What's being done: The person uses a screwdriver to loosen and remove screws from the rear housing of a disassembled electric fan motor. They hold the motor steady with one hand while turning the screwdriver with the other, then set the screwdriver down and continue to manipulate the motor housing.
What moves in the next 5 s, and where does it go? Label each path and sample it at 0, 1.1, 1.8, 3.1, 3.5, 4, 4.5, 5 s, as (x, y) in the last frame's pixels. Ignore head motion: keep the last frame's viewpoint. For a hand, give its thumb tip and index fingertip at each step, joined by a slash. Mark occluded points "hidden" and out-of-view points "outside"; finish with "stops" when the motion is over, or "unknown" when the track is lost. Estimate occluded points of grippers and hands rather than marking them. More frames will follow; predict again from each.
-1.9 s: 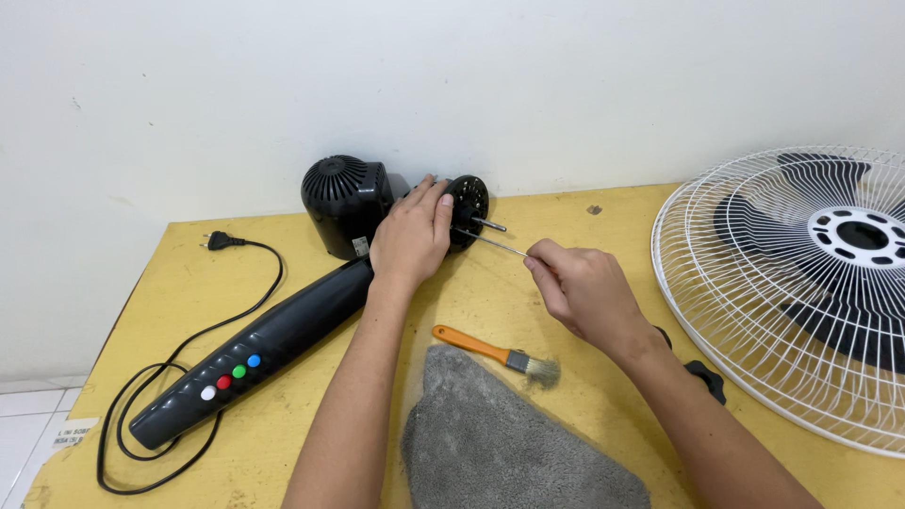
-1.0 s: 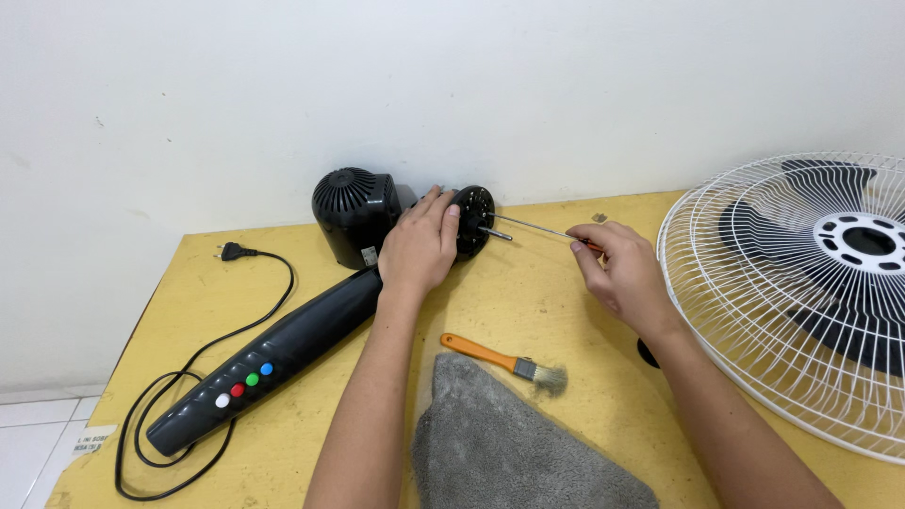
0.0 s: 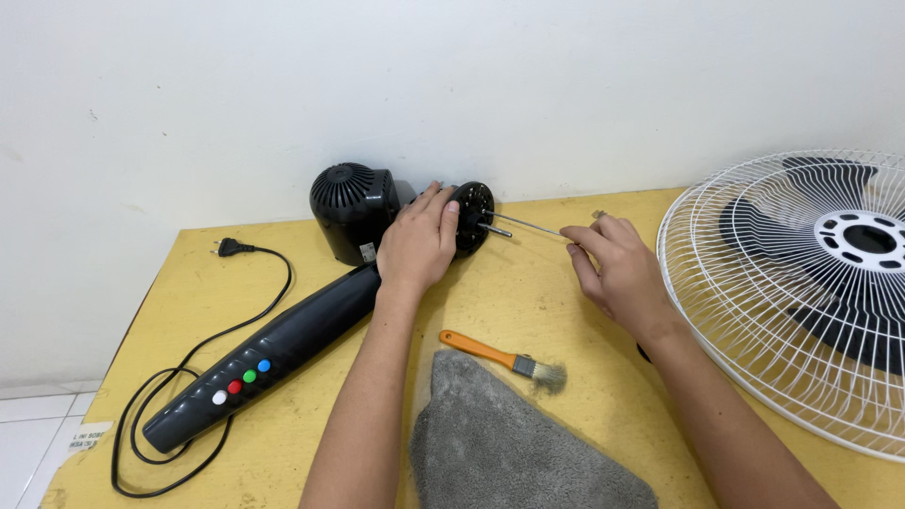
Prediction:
orange-handled screwdriver: (552, 233) (531, 249) (550, 241) (549, 241) (552, 231) (551, 238) (548, 239) (545, 244)
right hand: (573, 249)/(567, 232) (542, 270)/(541, 253) (566, 245)/(564, 247) (564, 244)/(563, 254) (566, 242)/(574, 236) (566, 245)/(575, 238) (563, 254)/(574, 258) (561, 246)/(557, 256)

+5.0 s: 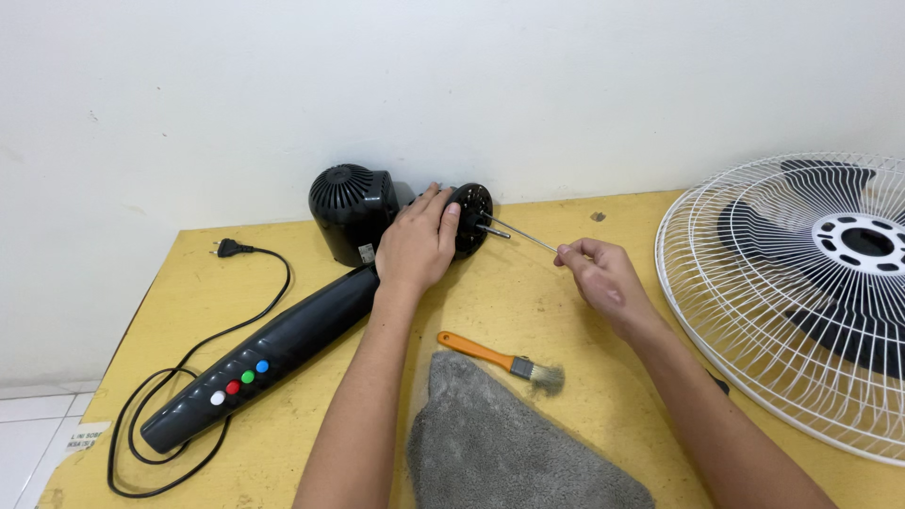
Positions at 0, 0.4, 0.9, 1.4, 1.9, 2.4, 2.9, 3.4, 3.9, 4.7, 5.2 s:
right hand: (561, 248)/(557, 258) (568, 247)/(571, 240) (565, 246)/(574, 237) (565, 252)/(570, 249) (569, 251)/(569, 252) (567, 243)/(566, 252) (561, 247)/(559, 250) (568, 245)/(571, 232) (564, 248)/(569, 237) (557, 253)/(558, 249) (569, 247)/(572, 239)

